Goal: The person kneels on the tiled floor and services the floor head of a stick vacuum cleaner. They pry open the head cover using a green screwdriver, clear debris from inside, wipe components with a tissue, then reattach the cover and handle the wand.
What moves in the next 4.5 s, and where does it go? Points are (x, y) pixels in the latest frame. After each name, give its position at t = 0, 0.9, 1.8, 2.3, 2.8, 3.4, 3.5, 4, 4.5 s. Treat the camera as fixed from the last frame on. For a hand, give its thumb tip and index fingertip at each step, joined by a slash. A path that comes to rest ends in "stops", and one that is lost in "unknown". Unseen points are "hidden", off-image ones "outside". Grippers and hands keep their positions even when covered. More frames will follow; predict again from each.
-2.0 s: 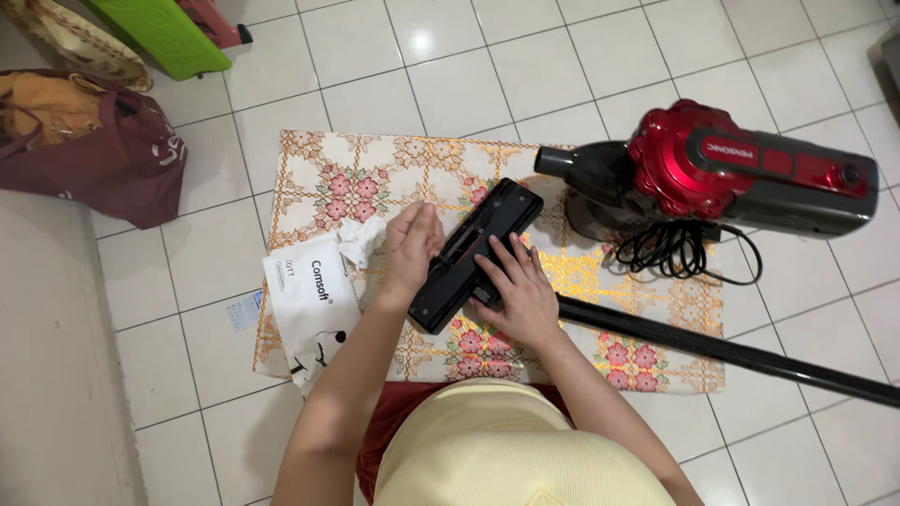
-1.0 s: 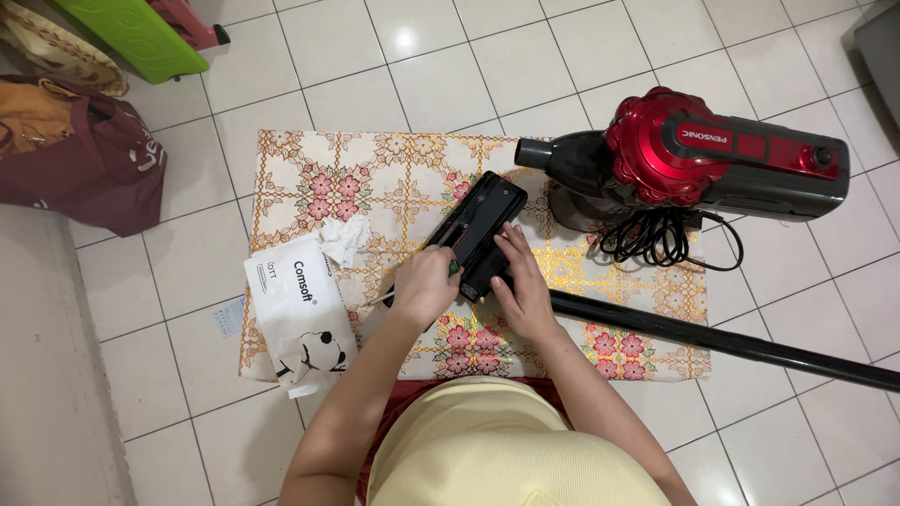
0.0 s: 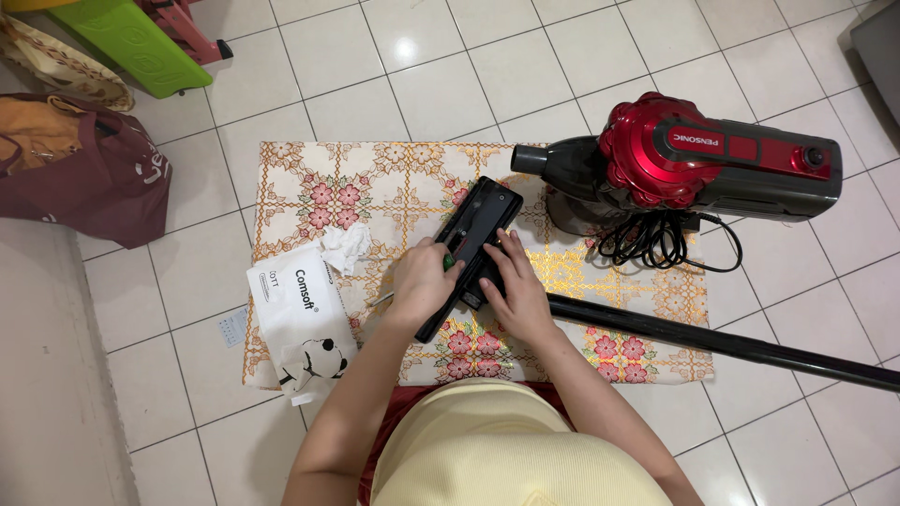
green-handled screwdriver: (449, 260) (414, 261) (426, 247) hidden hidden hidden hidden (438, 197) (474, 178)
left hand: (460, 264)/(446, 261) (397, 228)/(409, 242) (437, 228)/(445, 245) (455, 232)/(449, 255) (448, 230)/(449, 255) (439, 229)/(443, 245) (426, 220)/(433, 236) (416, 155)/(425, 176) (451, 133)/(461, 155)

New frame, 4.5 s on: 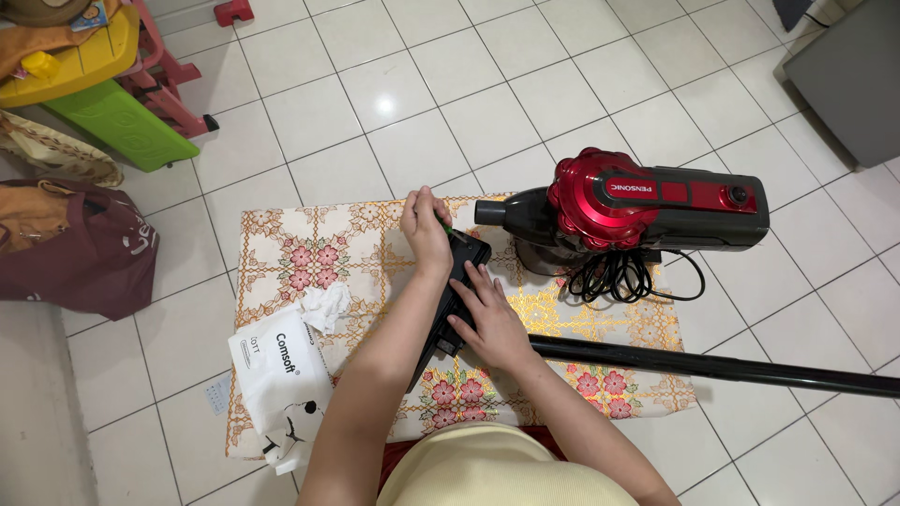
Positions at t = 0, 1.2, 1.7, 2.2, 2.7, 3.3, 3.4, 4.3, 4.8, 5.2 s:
green-handled screwdriver: (447, 228) hidden hidden hidden hidden hidden (412, 261) (404, 265) (400, 267) hidden
black vacuum floor head with wand: (443, 302) (428, 313) (425, 313) (405, 337) (403, 337) (401, 340) (401, 340) (401, 339) (400, 338) (397, 345)
left hand: (422, 189)/(433, 208) (447, 239)/(437, 237) (452, 241)/(453, 240) (412, 269)/(409, 269) (414, 263)/(409, 265) (419, 254)/(404, 254) (410, 253)/(399, 258) (402, 269)/(392, 268) (417, 263)/(393, 267) (421, 285)/(417, 283)
right hand: (450, 319)/(453, 280) (448, 323)/(451, 283) (446, 327)/(448, 285) (426, 357)/(421, 309) (426, 358)/(420, 310) stops

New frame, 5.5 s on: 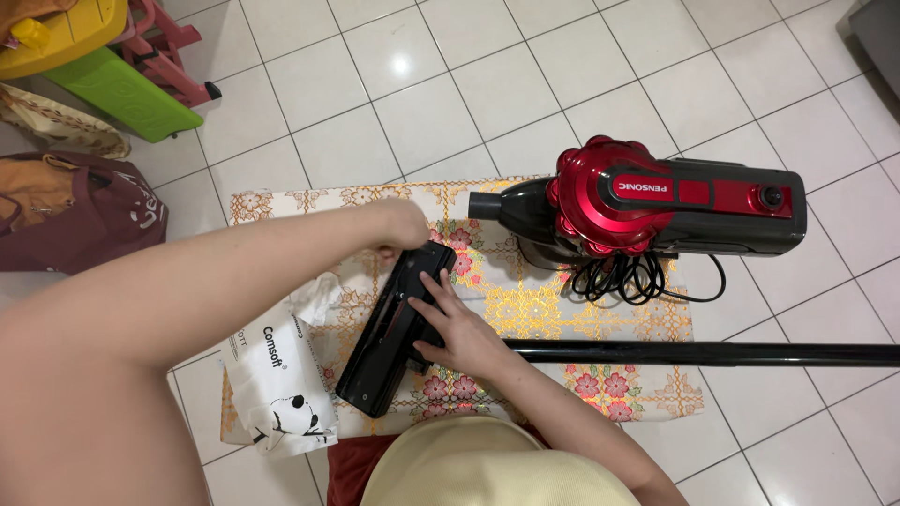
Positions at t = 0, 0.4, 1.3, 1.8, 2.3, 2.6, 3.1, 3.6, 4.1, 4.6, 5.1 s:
left hand: (422, 244)/(406, 252) (393, 266)/(388, 265) (410, 250)/(401, 243) (402, 269)/(399, 268) (418, 242)/(407, 244) (447, 273)/(445, 265) (413, 240)/(407, 239) (404, 245)/(400, 238) (413, 271)/(409, 269) (410, 242)/(398, 242) (413, 247)/(408, 240)

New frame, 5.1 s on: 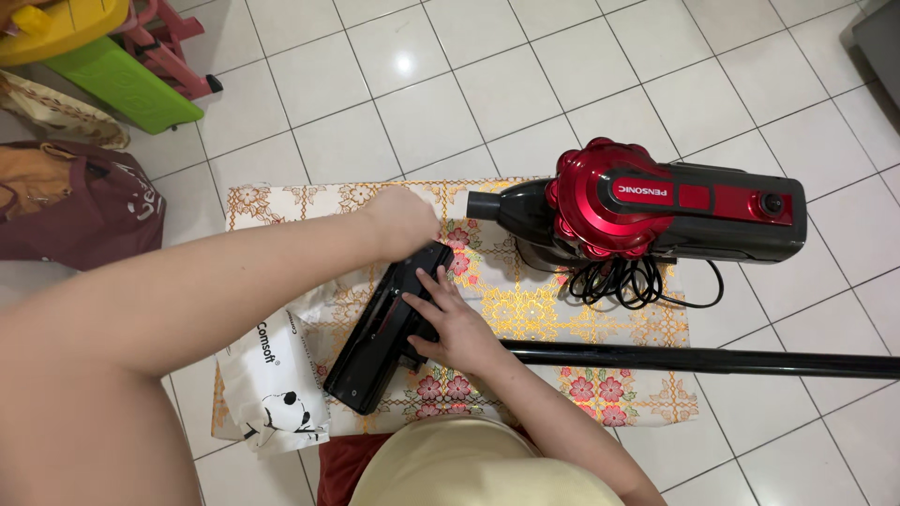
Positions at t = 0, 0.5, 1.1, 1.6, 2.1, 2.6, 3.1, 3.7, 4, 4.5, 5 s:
green-handled screwdriver: hidden hidden hidden hidden hidden hidden (449, 196) hidden hidden hidden (433, 225)
black vacuum floor head with wand: (388, 325) (386, 332) (389, 324) (392, 318) (393, 328) (396, 314) (417, 309) (423, 309) (413, 305) (418, 320) (414, 308)
left hand: (411, 246)/(406, 239) (422, 286)/(421, 279) (405, 246)/(406, 244) (409, 249)/(399, 241) (435, 266)/(434, 258) (464, 198)/(457, 190) (468, 183)/(461, 191) (449, 169)/(454, 194) (460, 184)/(449, 213) (416, 166)/(425, 175) (447, 171)/(439, 204)
right hand: (414, 343)/(406, 297) (414, 349)/(405, 303) (412, 341)/(412, 286) (415, 338)/(422, 279) (421, 338)/(427, 279) (455, 242)/(461, 205) (455, 234)/(461, 194) (446, 231)/(449, 215) (450, 245)/(456, 221) (460, 287)/(470, 254) (437, 330)/(447, 287)

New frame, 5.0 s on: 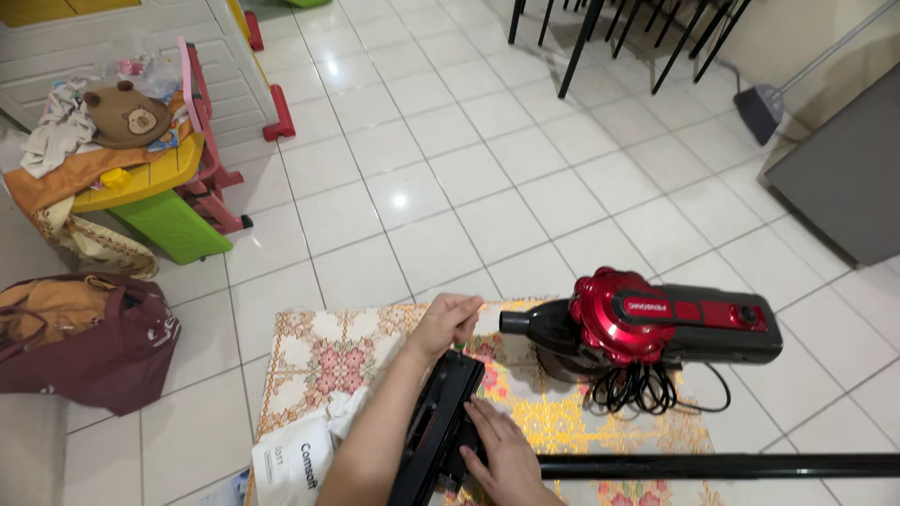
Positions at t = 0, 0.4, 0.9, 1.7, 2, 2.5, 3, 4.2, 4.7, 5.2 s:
green-handled screwdriver: (458, 342) (459, 337) (460, 332) (445, 326) (440, 337) (458, 336) hidden (429, 340) (412, 340) (391, 341)
black vacuum floor head with wand: (439, 429) (441, 426) (432, 424) (431, 424) (436, 422) (432, 424) (444, 427) (415, 431) (419, 433) (422, 431)
left hand: (470, 293)/(463, 323) (436, 287)/(447, 300) (471, 278)/(468, 305) (448, 264)/(447, 297) (425, 281)/(437, 286) (475, 283)/(470, 311) (459, 288)/(467, 300) (430, 333)/(425, 328) (440, 352)/(440, 348) (401, 354)/(399, 323)
right hand: (463, 452)/(470, 404) (460, 451)/(468, 402) (460, 444)/(469, 400) (459, 445)/(466, 401) (456, 446)/(463, 400) (456, 442)/(463, 398) stops

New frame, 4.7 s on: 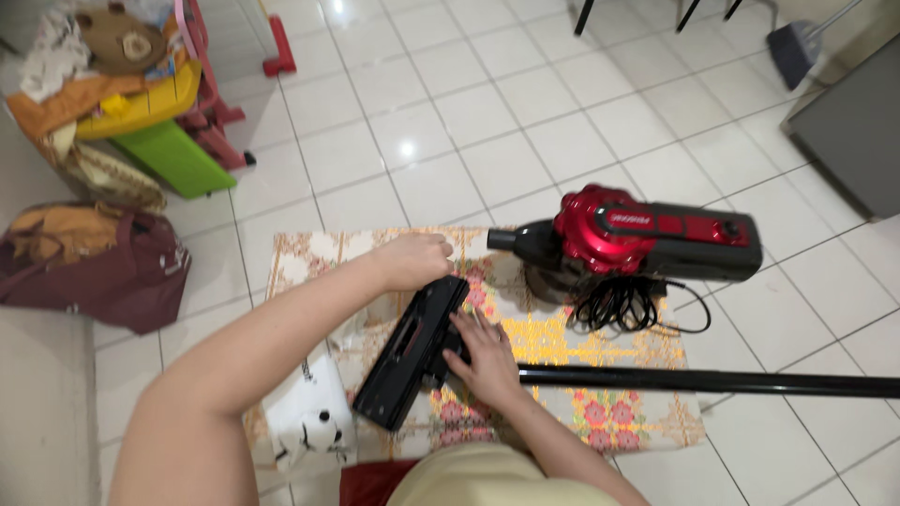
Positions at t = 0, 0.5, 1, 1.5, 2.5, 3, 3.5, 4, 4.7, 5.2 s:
green-handled screwdriver: (406, 265) (385, 262) (338, 312) (346, 324) (414, 397) (415, 357) (433, 345) (396, 308) (395, 310) (382, 339)
black vacuum floor head with wand: (412, 351) (415, 349) (419, 351) (420, 352) (431, 347) (425, 346) (425, 343) (417, 353) stops
left hand: (433, 278)/(434, 275) (394, 274)/(393, 246) (339, 309)/(320, 303) (338, 309)/(330, 302) (416, 406)/(404, 408) (428, 373)/(411, 373) (435, 352)/(424, 351) (408, 316)/(397, 317) (402, 315)/(397, 317) (393, 340)/(382, 341)
right hand: (446, 354)/(455, 313) (447, 357)/(455, 315) (452, 362)/(461, 318) (463, 350)/(474, 308) (505, 393)/(508, 368) (501, 393)/(506, 367) (498, 394)/(504, 368) (497, 393)/(504, 365) (495, 393)/(500, 364) (492, 395)/(496, 359)

